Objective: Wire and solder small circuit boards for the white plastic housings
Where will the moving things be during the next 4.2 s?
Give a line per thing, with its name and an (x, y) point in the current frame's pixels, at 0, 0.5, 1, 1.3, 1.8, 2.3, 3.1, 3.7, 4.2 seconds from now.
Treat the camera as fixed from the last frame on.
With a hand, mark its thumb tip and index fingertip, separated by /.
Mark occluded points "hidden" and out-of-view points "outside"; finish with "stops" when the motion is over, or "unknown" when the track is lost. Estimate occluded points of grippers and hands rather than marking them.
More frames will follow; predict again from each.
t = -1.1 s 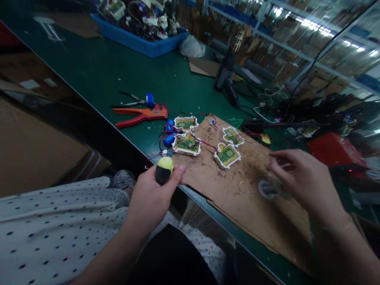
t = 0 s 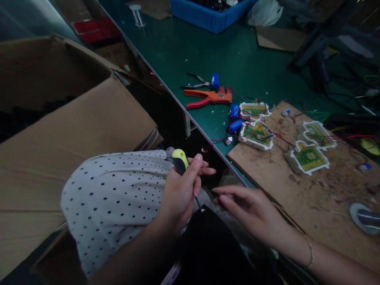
yellow and black screwdriver: (186, 174) (193, 171) (189, 169) (186, 170) (172, 166) (218, 204) (210, 176) (215, 182) (218, 185)
left hand: (200, 155)/(205, 166) (208, 157)/(215, 167) (197, 150)/(204, 166) (189, 147)/(197, 163) (177, 147)/(187, 158) (234, 193)/(239, 193) (225, 170)/(235, 176) (235, 178)/(236, 180) (237, 183)/(239, 181)
right hand: (223, 201)/(213, 192) (227, 197)/(217, 193) (224, 202)/(212, 195) (220, 202)/(213, 216) (222, 209)/(214, 214) (232, 193)/(226, 203) (224, 221)/(224, 229) (233, 191)/(226, 187) (237, 198)/(233, 201)

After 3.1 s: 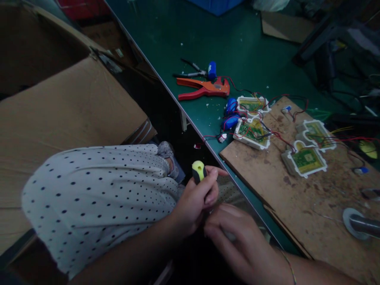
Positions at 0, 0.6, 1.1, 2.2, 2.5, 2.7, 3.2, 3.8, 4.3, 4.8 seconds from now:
yellow and black screwdriver: (200, 176) (205, 183) (207, 185) (167, 181) (161, 177) (136, 171) (148, 172) (220, 99) (215, 71) (212, 67)
left hand: (217, 171)/(227, 177) (227, 180)/(228, 181) (228, 185)/(231, 182) (175, 162)/(169, 181) (160, 157)/(157, 179) (133, 149)/(135, 172) (148, 153)/(143, 171) (211, 113)/(215, 106) (206, 75)/(213, 70) (219, 102)/(224, 85)
right hand: (211, 226)/(210, 235) (223, 193)/(217, 189) (227, 201)/(223, 205) (210, 209)/(202, 209) (209, 211)/(211, 222) (207, 215)/(209, 223) (219, 213)/(207, 203) (210, 214)/(213, 217) (216, 221)/(200, 197) (301, 178)/(341, 158)

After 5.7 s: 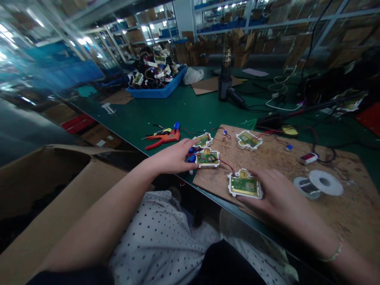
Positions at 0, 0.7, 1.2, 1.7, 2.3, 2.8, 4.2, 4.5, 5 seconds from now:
white housing with circuit board and wires: (245, 185) (189, 95) (204, 109) (202, 131) (202, 136) (200, 134) (197, 137) (197, 129) (203, 125)
left hand: (197, 164)/(201, 142) (187, 146)/(193, 135) (173, 118)/(176, 127) (176, 122)/(178, 130) (172, 123)/(179, 129) (179, 132)/(181, 139) (172, 137)/(165, 140) (173, 132)/(171, 143) (179, 121)/(183, 129)
right hand: (242, 194)/(248, 171) (176, 116)/(193, 76) (193, 125)/(208, 99) (193, 144)/(205, 125) (192, 149)/(201, 131) (191, 145)/(200, 128) (189, 148)/(196, 127) (189, 142)/(197, 119) (195, 137)/(204, 115)

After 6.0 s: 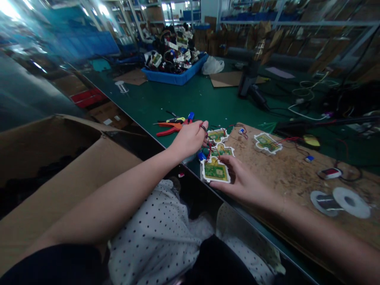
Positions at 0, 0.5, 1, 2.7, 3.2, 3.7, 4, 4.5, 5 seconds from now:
white housing with circuit board and wires: (216, 171) (232, 153) (249, 179) hidden (224, 167) stops
strip of small green circuit boards: hidden hidden hidden outside outside outside (300, 216) (273, 211) (273, 208)
left hand: (210, 122)/(207, 135) (221, 110)/(218, 122) (214, 155)/(211, 154) unknown
right hand: (214, 184)/(217, 160) (226, 163)/(235, 143) (238, 188)/(262, 163) outside outside outside (314, 222)/(313, 213) (296, 213)/(288, 231) (295, 206)/(281, 221)

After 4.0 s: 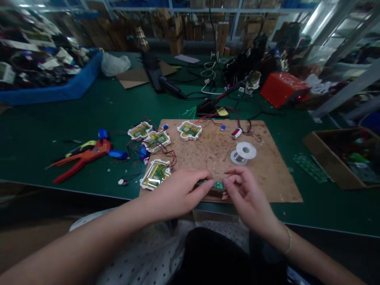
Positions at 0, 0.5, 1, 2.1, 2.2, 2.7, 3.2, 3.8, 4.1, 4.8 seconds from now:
strip of small green circuit boards: (215, 185) (197, 194) (194, 193) (198, 185) (198, 185) (199, 184) (199, 187) (196, 190) (199, 185) (196, 189)
left hand: (215, 184)/(214, 189) (205, 195)/(207, 198) (201, 193)/(202, 199) (194, 177)/(194, 188) (193, 177)/(191, 189) (197, 182)/(193, 194) (194, 179)/(195, 198) (196, 188)/(190, 200) (198, 183)/(191, 193) (199, 181)/(190, 200)
right hand: (224, 183)/(224, 175) (212, 184)/(215, 201) (209, 180)/(208, 197) (202, 172)/(198, 183) (202, 172)/(198, 187) (203, 175)/(203, 192) (201, 172)/(197, 187) (198, 181)/(201, 194) (202, 174)/(200, 186) (198, 180)/(198, 192)

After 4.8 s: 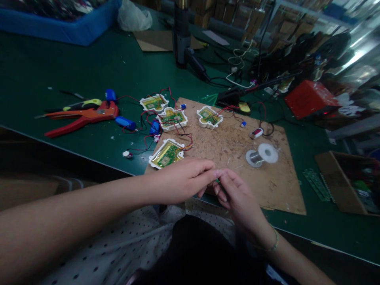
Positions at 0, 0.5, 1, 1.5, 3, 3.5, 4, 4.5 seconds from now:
strip of small green circuit boards: (217, 181) (295, 185) hidden hidden hidden hidden hidden hidden
small green circuit board: hidden (221, 179) (217, 176) (204, 144) (211, 157) (219, 170) (213, 157) (213, 159)
white spool of solder wire: (262, 155) (262, 155) (262, 155) (262, 155) (216, 159) stops
left hand: (223, 173)/(208, 190) (226, 174)/(215, 193) (223, 171)/(209, 191) (210, 140)/(204, 154) (214, 154)/(210, 157) (227, 165)/(217, 138) (207, 128)/(202, 123) (168, 121)/(167, 119)
right hand: (220, 172)/(214, 183) (301, 173)/(291, 175) (355, 183)/(331, 178) (265, 170)/(278, 149) (219, 171)/(215, 140) (220, 174)/(217, 163) (214, 163)/(219, 156) (215, 164)/(214, 155)

